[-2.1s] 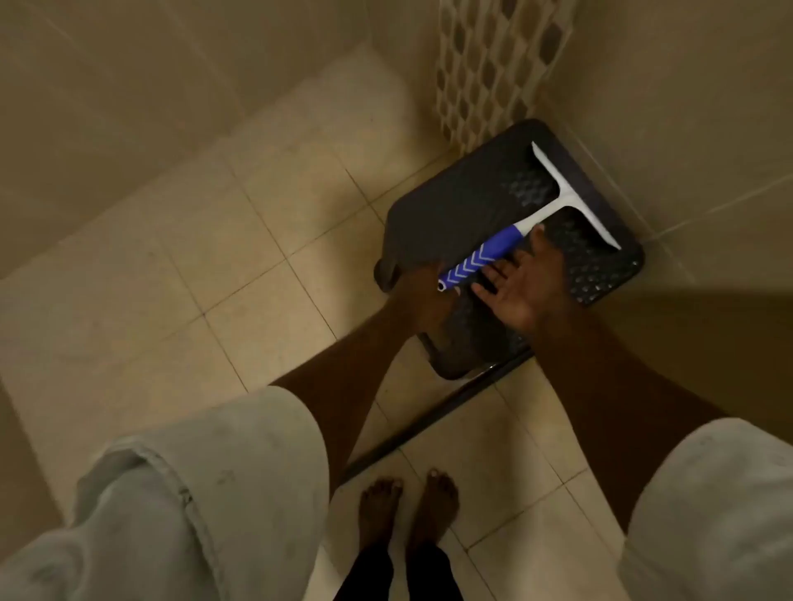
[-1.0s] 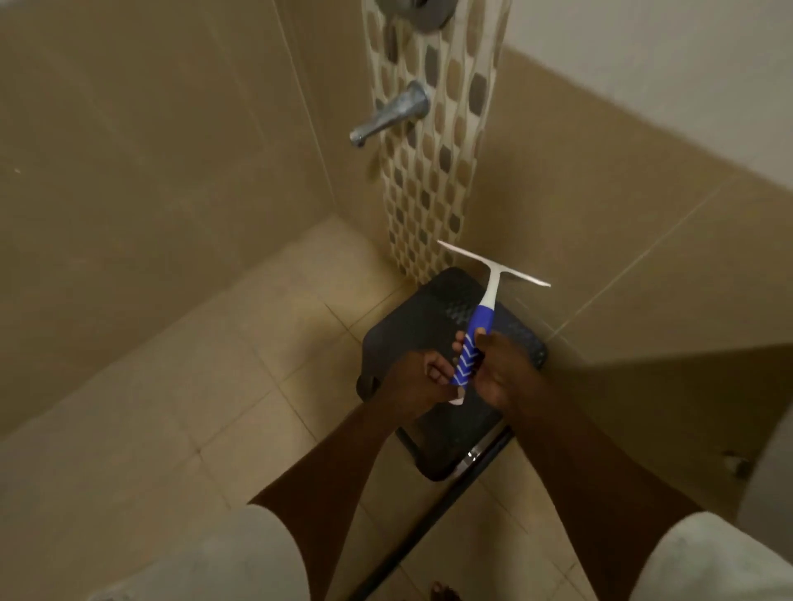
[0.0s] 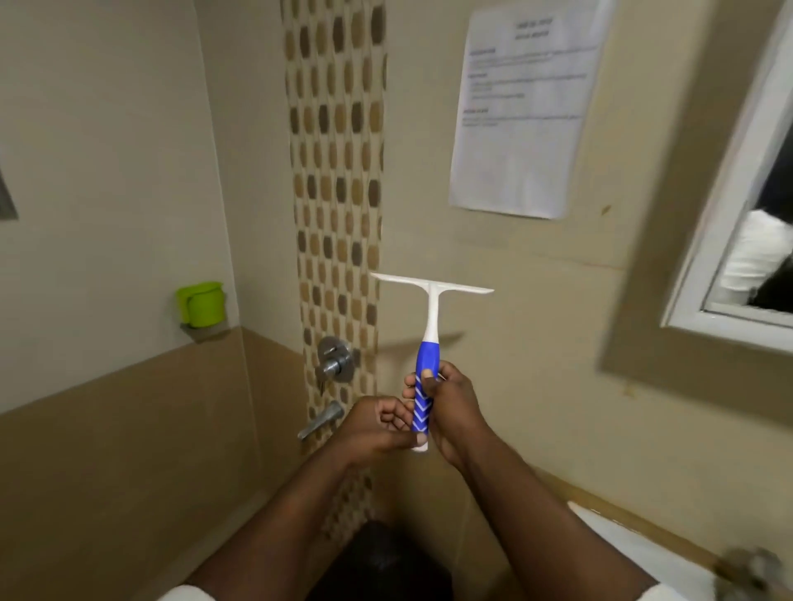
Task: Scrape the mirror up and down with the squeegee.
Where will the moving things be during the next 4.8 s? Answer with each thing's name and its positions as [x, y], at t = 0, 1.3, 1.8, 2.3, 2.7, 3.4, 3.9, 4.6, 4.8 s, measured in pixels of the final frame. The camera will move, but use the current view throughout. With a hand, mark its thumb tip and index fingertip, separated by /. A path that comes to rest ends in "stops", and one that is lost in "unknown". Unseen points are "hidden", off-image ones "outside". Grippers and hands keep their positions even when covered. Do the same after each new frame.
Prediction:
blue and white squeegee: [430, 338] outside outside outside outside outside outside outside outside
left hand: [423, 445]/[417, 428] outside outside outside outside outside outside outside/[773, 195] [780, 284]/[759, 225]
right hand: [423, 375]/[415, 377] outside outside outside outside outside outside outside outside

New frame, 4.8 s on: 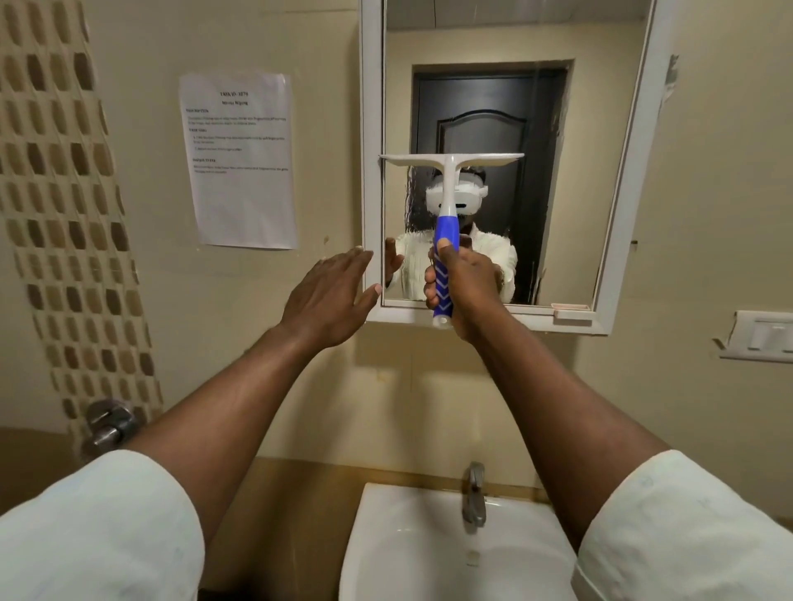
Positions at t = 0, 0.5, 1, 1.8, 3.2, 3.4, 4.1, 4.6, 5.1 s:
blue and white squeegee: [447, 213] [442, 284] [441, 346] [452, 340] [531, 33] [529, 50] [520, 168] [509, 272] [505, 345]
left hand: [377, 283]/[369, 246] [378, 326]/[369, 291] [377, 368]/[368, 333] [374, 353]/[367, 317] [412, 148]/[406, 95] [424, 160]/[416, 110] [428, 243]/[425, 197] [423, 313]/[421, 268] [424, 366]/[420, 326]
right hand: [441, 241]/[433, 253] [435, 309]/[423, 320] [433, 373]/[423, 386] [450, 366]/[434, 381] [525, 75]/[502, 95] [523, 92]/[504, 108] [515, 204]/[496, 215] [508, 299]/[490, 312] [503, 370]/[487, 385]

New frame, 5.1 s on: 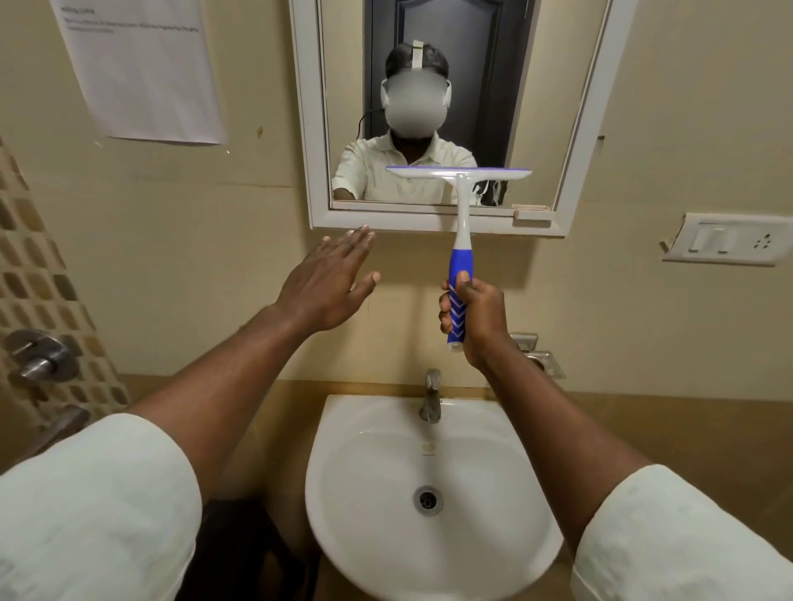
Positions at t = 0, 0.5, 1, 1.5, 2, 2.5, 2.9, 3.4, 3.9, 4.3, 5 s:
blue and white squeegee: [462, 245] [464, 274] [505, 137] outside outside outside outside [542, 23] [517, 156] [500, 243] [499, 255]
left hand: [376, 270]/[371, 227] [378, 291]/[374, 248] [394, 166]/[393, 107] outside outside [423, 21]/outside [417, 71]/outside [395, 146]/[392, 82] [390, 222]/[387, 169] [393, 268]/[393, 220] [408, 278]/[406, 232]
right hand: [459, 272]/[443, 288] [462, 301]/[445, 316] [499, 172]/[477, 186] outside outside outside outside/[515, 4] [523, 79]/[501, 97] [510, 196]/[488, 210] [495, 274]/[475, 289] [496, 283]/[478, 300]

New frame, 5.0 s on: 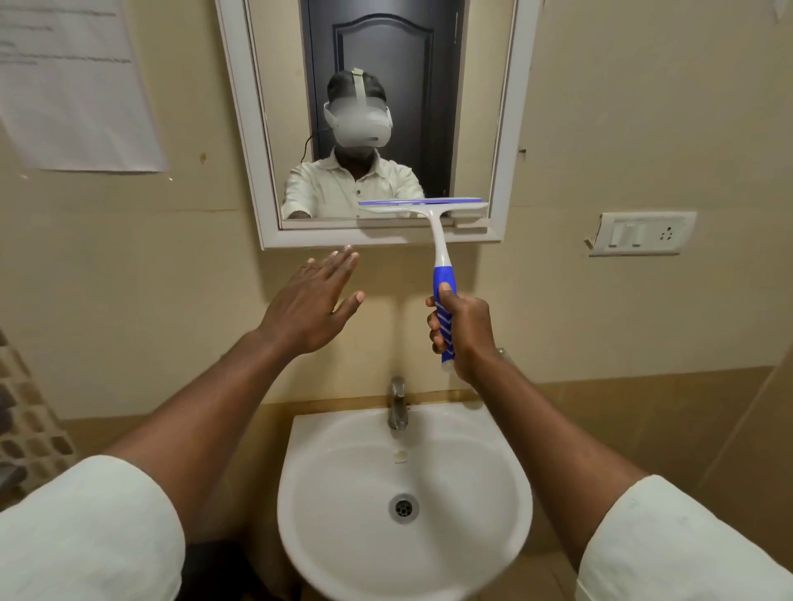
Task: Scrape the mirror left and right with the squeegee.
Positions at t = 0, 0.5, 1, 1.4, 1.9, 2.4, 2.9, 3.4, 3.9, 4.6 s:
blue and white squeegee: [442, 264] outside outside outside outside outside outside outside [370, 0] [360, 34]
left hand: [360, 292]/[355, 249] [302, 134]/[296, 73] [253, 28]/outside [264, 40]/outside [318, 55]/outside [396, 65]/[392, 2] [426, 83]/[423, 24] [410, 92]/[405, 36] [266, 111]/[249, 48] [266, 131]/[252, 71]
right hand: [442, 289]/[427, 307] [416, 1]/outside outside outside outside outside outside outside [404, 21]/outside [390, 46]/[383, 11]

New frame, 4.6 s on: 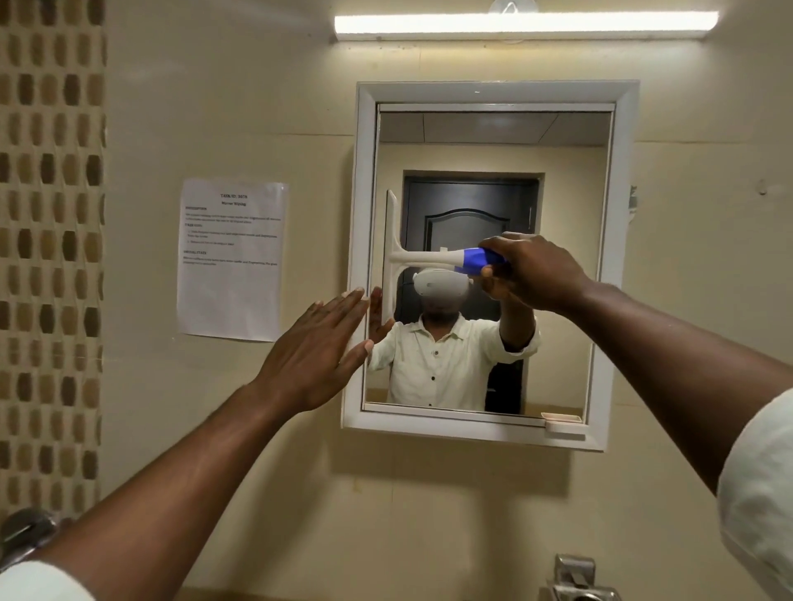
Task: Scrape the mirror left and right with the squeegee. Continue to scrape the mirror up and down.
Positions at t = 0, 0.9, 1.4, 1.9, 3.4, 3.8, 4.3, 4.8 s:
blue and white squeegee: [458, 259] [691, 296] [668, 289] [458, 334] [598, 365] [688, 374] [697, 368] [628, 329]
left hand: [370, 339]/[367, 290] [562, 362]/[555, 314] [548, 361]/[541, 314] [352, 368]/[347, 323] [495, 384]/[489, 338] [592, 391]/[580, 342] [558, 389]/[548, 343] [482, 370]/[478, 321]
right hand: [485, 269]/[480, 243] [742, 310]/[721, 285] [712, 302]/[702, 284] [484, 348]/[475, 321] [634, 382]/[618, 354] [738, 388]/[712, 365] [746, 382]/[730, 358] [654, 350]/[650, 335]

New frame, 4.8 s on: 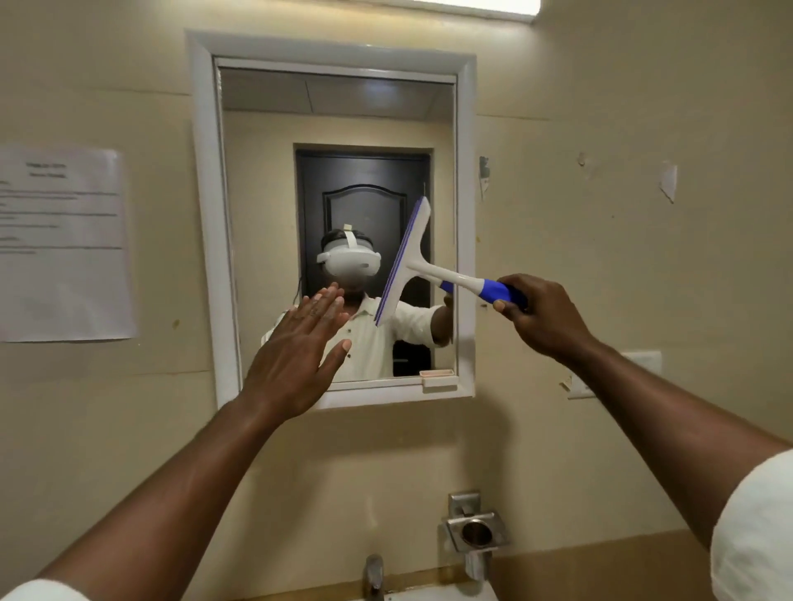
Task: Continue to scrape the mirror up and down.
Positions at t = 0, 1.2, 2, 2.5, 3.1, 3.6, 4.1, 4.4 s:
blue and white squeegee: [477, 286] [404, 134] [407, 123] [407, 137] [407, 181] [408, 219] [408, 277] [408, 314]
left hand: [347, 338]/[342, 291] [308, 248]/[305, 194] [309, 264]/[306, 211] [289, 275]/[288, 225] [292, 296]/[289, 238] [290, 323]/[283, 266] [287, 354]/[281, 299] [284, 371]/[279, 317]
right hand: [496, 302]/[495, 289] [391, 156]/[407, 156] [399, 138]/[403, 147] [397, 152]/[400, 164] [398, 199]/[398, 207] [398, 236]/[398, 244] [398, 296]/[397, 298] [399, 335]/[397, 334]

